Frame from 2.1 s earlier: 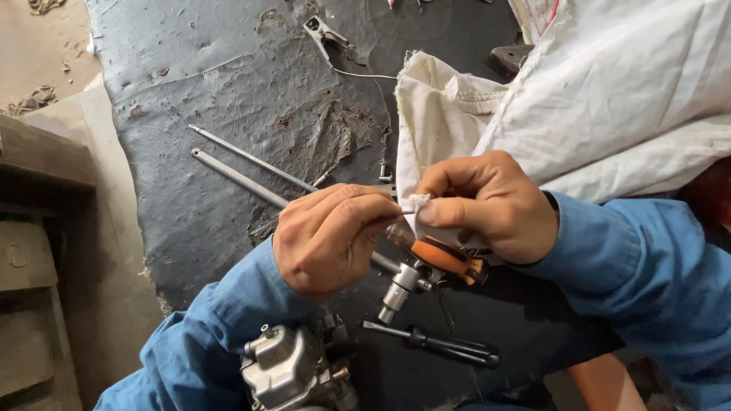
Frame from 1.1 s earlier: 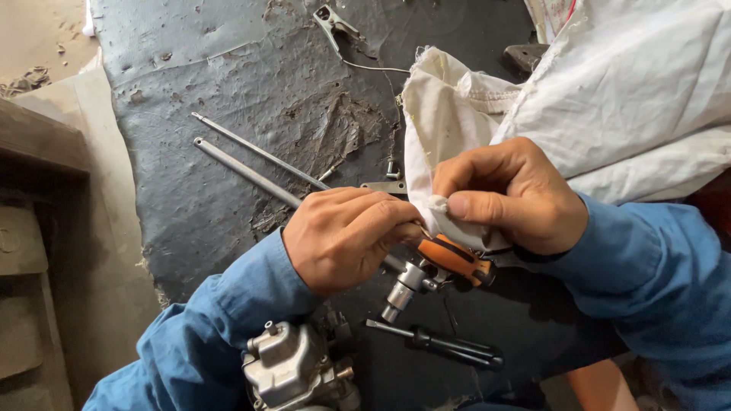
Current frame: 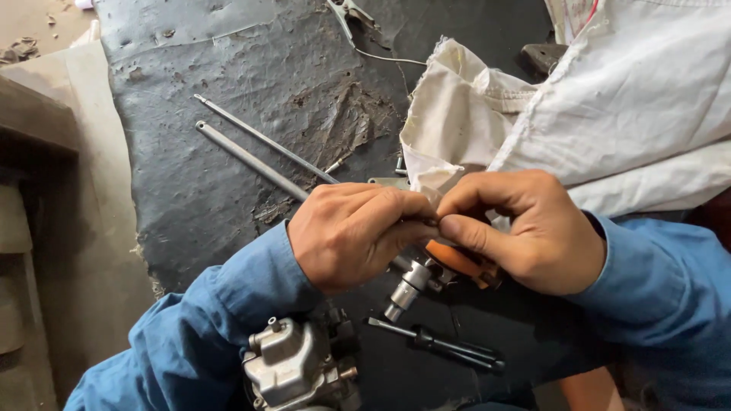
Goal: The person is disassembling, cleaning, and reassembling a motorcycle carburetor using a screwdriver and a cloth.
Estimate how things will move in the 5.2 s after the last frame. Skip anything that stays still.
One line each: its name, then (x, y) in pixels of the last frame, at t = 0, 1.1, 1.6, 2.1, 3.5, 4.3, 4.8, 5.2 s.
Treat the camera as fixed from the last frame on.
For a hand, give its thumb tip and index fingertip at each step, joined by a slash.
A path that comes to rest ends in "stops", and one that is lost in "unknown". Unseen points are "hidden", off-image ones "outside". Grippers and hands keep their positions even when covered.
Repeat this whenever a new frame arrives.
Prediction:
small brass needle screw: (435, 219) (443, 193) (445, 205) (444, 191) (430, 200) (432, 215) (433, 220) (437, 226)
white frayed cloth: (571, 108) (581, 117) (579, 119) (574, 124) (576, 116) (581, 117) stops
left hand: (428, 235)/(425, 209) (399, 193)/(402, 159) (416, 238)/(405, 193) (425, 271)/(419, 236) (416, 214)/(430, 193) (428, 229)/(427, 210) (427, 232)/(427, 215) (429, 240)/(430, 222)
right hand: (451, 228)/(446, 222) (454, 198)/(449, 187) (457, 202)/(457, 191) (456, 195)/(458, 181) (442, 200)/(448, 193) (442, 217)/(445, 205) (440, 216)/(446, 205) (444, 227)/(455, 214)

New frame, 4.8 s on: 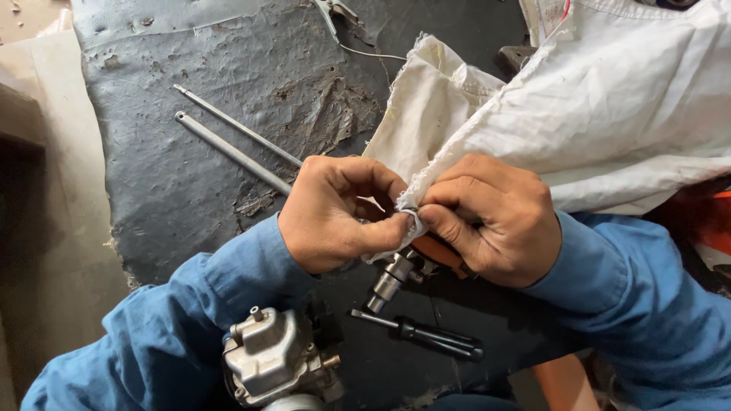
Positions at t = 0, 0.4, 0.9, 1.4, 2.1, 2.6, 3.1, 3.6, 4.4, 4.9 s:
small brass needle screw: (416, 211) (420, 217) (425, 220) (424, 222) (423, 225) (420, 226) (423, 225) (425, 226) (431, 211) (438, 193)
left hand: (410, 223)/(410, 207) (412, 231)/(413, 214) (412, 234)/(411, 218) (412, 235)/(410, 218) (411, 237)/(411, 221) (410, 239)/(406, 222) (409, 238)/(407, 220) (410, 240)/(409, 223) (411, 243)/(416, 218) (405, 240)/(406, 190)
right hand: (423, 207)/(429, 196) (427, 218)/(437, 205) (433, 225)/(438, 206) (429, 226)/(437, 210) (432, 224)/(443, 219) (428, 229)/(441, 225) (430, 231)/(442, 224) (431, 237)/(439, 223) (444, 213)/(447, 206) (448, 189)/(442, 180)

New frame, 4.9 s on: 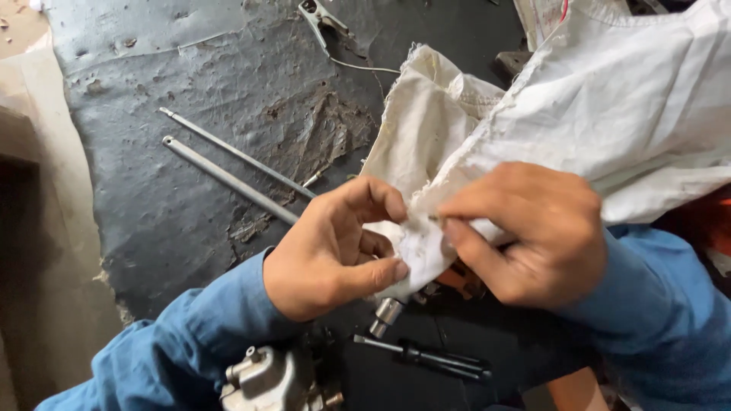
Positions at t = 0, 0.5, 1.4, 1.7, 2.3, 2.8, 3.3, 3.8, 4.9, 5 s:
small brass needle screw: (436, 218) (453, 282) (434, 235) (433, 227) (425, 223) (421, 223) (420, 230) (420, 233) stops
white frayed cloth: (557, 123) (540, 103) (539, 117) (539, 118) (538, 119) (530, 122) (534, 120) (539, 122) stops
left hand: (402, 271)/(402, 214) (406, 270)/(435, 206) (406, 242)/(406, 193) (400, 225)/(391, 197) (397, 237)/(393, 182) (409, 232)/(391, 189) (409, 245)/(402, 183) (408, 244)/(403, 184) (406, 242)/(393, 187) (406, 243)/(394, 188)
right hand: (447, 213)/(441, 205) (471, 307)/(465, 272) (459, 249)/(452, 245) (450, 224)/(450, 224) (436, 221)/(442, 224) (430, 224)/(432, 217) (426, 230)/(433, 217) (421, 236)/(435, 219) (430, 243)/(438, 221) (431, 238)/(438, 222)

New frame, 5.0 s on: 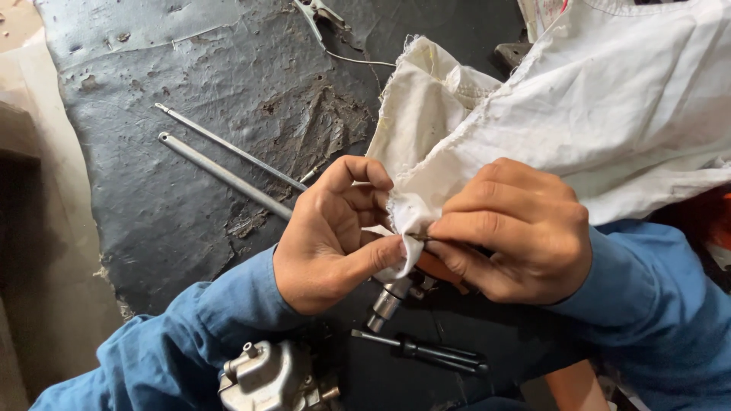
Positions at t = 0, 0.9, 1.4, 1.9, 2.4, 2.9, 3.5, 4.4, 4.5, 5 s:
small brass needle screw: (421, 237) (422, 240) (424, 242) (427, 240) (423, 240) (423, 241) (423, 243) (430, 207) (441, 191) (457, 251)
left hand: (404, 243)/(391, 185) (406, 247)/(396, 191) (407, 249)/(398, 191) (405, 247)/(392, 186) (403, 248)/(389, 192) (402, 246)/(389, 193) (402, 249)/(385, 197) (386, 247)/(389, 171) (395, 251)/(392, 173) (378, 226)/(374, 167)
right hand: (429, 239)/(437, 223) (422, 245)/(438, 230) (425, 245)/(441, 232) (417, 251)/(436, 227) (420, 245)/(442, 231) (419, 251)/(439, 233) (417, 256)/(440, 239) (439, 211)/(440, 200) (451, 202)/(451, 189) (475, 233)/(471, 223)

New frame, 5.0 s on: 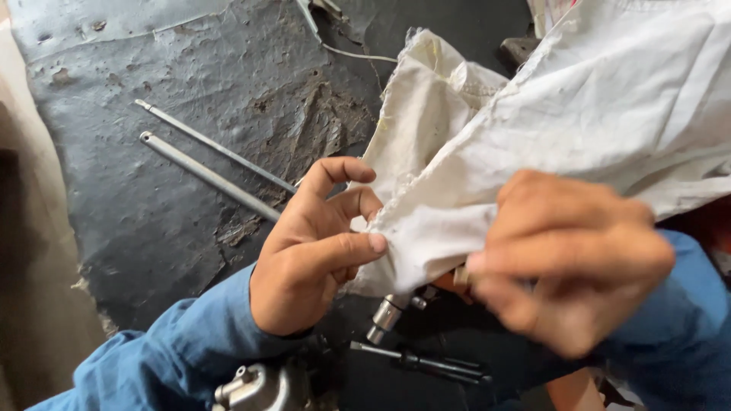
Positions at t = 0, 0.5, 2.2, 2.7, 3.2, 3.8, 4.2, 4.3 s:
small brass needle screw: (464, 275) (450, 295) (430, 247) (404, 263) (377, 265) (360, 270) (368, 280) (367, 281)
white frayed cloth: (548, 123) (473, 111) stops
silver motorcycle carburetor: (260, 410) (260, 410) (260, 410) (260, 410) (260, 410) (247, 395) outside outside
left hand: (375, 241)/(370, 173) (372, 224)/(343, 157) unknown
right hand: (483, 255)/(480, 245) (461, 308)/(464, 287) (434, 246)/(438, 235) (413, 267)/(419, 260) (383, 261)/(382, 263) (371, 260)/(371, 272) (375, 271)/(374, 281) (374, 271)/(372, 281)

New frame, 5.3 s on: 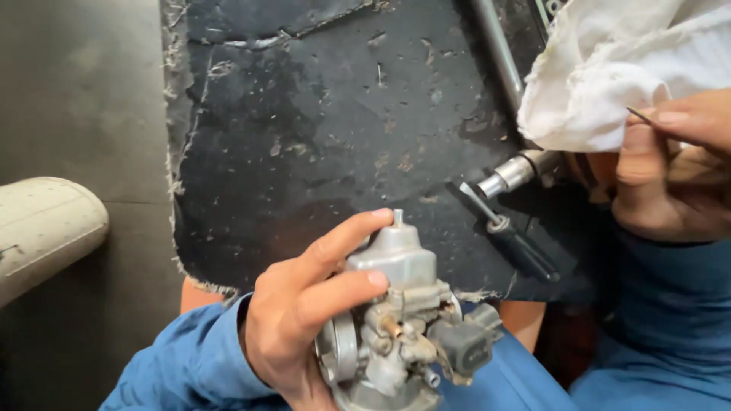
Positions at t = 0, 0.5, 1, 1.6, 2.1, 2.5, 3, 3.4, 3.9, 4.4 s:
small brass needle screw: (642, 116) (686, 124) (724, 103) (693, 114) (587, 241) (484, 324) (469, 323) (464, 323) (464, 319) (462, 315)
silver motorcycle carburetor: (397, 322) (399, 319) (405, 331) (411, 339) (408, 331) stops
left hand: (383, 402)/(372, 275) (394, 358)/(382, 272) (379, 390)/(386, 292) outside/(405, 309) outside/(406, 297) outside/(405, 291) outside/(404, 293) outside/(405, 293) outside/(407, 295) outside/(404, 290)
right hand: (641, 142)/(665, 130) (688, 142)/(711, 128) (713, 121)/(710, 104) (692, 125)/(707, 104) (604, 219)/(648, 220) (503, 321)/(513, 321) (493, 340)/(489, 322) (486, 342)/(476, 324) (487, 344)/(473, 317) (485, 335)/(468, 313)

